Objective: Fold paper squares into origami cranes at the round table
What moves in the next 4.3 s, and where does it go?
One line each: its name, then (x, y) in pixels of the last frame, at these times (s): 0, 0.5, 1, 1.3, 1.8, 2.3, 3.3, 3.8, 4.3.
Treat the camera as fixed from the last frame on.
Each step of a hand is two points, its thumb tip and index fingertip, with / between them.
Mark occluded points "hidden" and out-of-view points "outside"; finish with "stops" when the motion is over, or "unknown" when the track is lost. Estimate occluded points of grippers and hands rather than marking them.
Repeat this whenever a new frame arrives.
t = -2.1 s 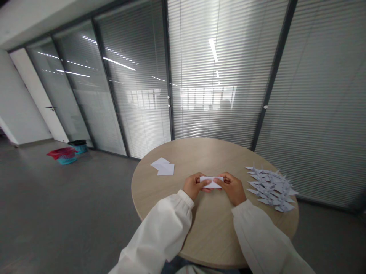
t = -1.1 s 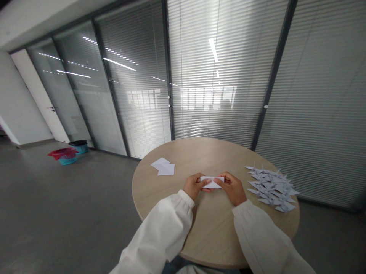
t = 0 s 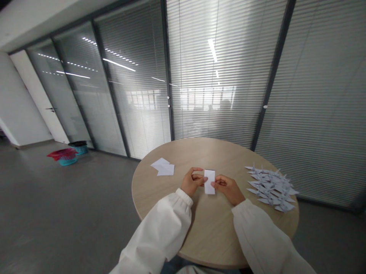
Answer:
left hand: (209, 179)/(202, 171) (207, 175)/(203, 174) (209, 179)/(202, 174) (206, 174)/(202, 172) (209, 177)/(207, 179) (210, 178)/(206, 180) (208, 176)/(205, 179) (205, 173)/(204, 179) (208, 177)/(205, 184)

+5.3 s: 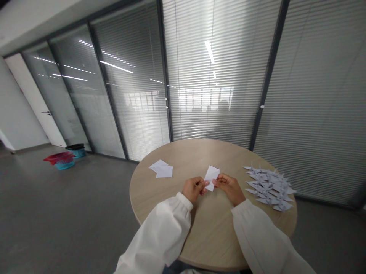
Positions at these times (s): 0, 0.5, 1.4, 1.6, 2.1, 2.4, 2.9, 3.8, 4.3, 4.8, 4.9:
white paper square with black print: (212, 178) (207, 183) (208, 182) (209, 183) (212, 185) (212, 187) (213, 188) (207, 184) (207, 183) stops
left hand: (209, 181)/(205, 189) (204, 175)/(206, 181) (208, 182)/(208, 183) (209, 181)/(210, 184) (212, 187)/(210, 188) (213, 189)/(211, 189) (213, 190)/(212, 190) (207, 180)/(205, 181) (206, 178)/(206, 182) stops

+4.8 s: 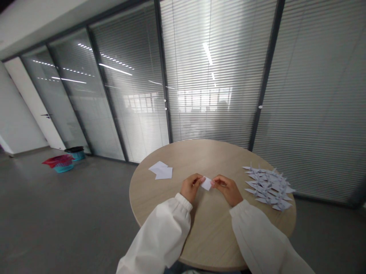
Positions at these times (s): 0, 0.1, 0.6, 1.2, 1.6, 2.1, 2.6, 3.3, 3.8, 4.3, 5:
white paper square with black print: (206, 183) (208, 181) (207, 181) (206, 181) (206, 186) (209, 188) (207, 185) (209, 182) (211, 180) (211, 181) (212, 189)
left hand: (204, 178)/(205, 182) (204, 178)/(205, 182) (202, 178)/(200, 184) (204, 179)/(205, 176) (207, 179)/(208, 182) (208, 183)/(209, 189) (205, 179)/(204, 189) (213, 188)/(212, 179) (207, 179)/(210, 178) (203, 177)/(207, 179) (212, 199)/(212, 189)
right hand: (212, 182)/(212, 185) (213, 180)/(213, 185) (213, 181)/(213, 184) (210, 184)/(209, 184) (208, 187)/(209, 186) (215, 178)/(214, 179) (210, 185)/(209, 188) (212, 181)/(214, 187) (211, 184)/(215, 189) (217, 177)/(217, 177) (215, 179)/(214, 175)

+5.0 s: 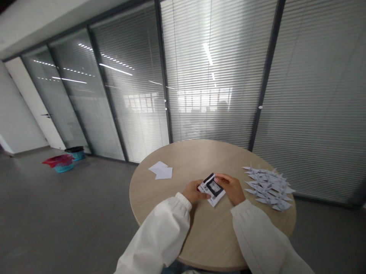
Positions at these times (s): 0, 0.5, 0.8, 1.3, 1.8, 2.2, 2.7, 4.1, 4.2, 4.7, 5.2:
white paper square with black print: (212, 190) (208, 187) (208, 184) (205, 183) (202, 185) (201, 185) (202, 186) (204, 191) stops
left hand: (212, 199)/(212, 189) (207, 182)/(209, 182) (204, 177)/(207, 180) (202, 175)/(205, 181) (199, 173)/(200, 180) (202, 175)/(201, 176) (205, 178)/(201, 181) (206, 178)/(205, 182) stops
right hand: (215, 179)/(214, 175) (212, 183)/(212, 173) (214, 179)/(215, 175) (215, 182)/(208, 179) (213, 186)/(203, 182) (211, 187)/(202, 183) (211, 182)/(208, 176) (206, 190)/(207, 194) stops

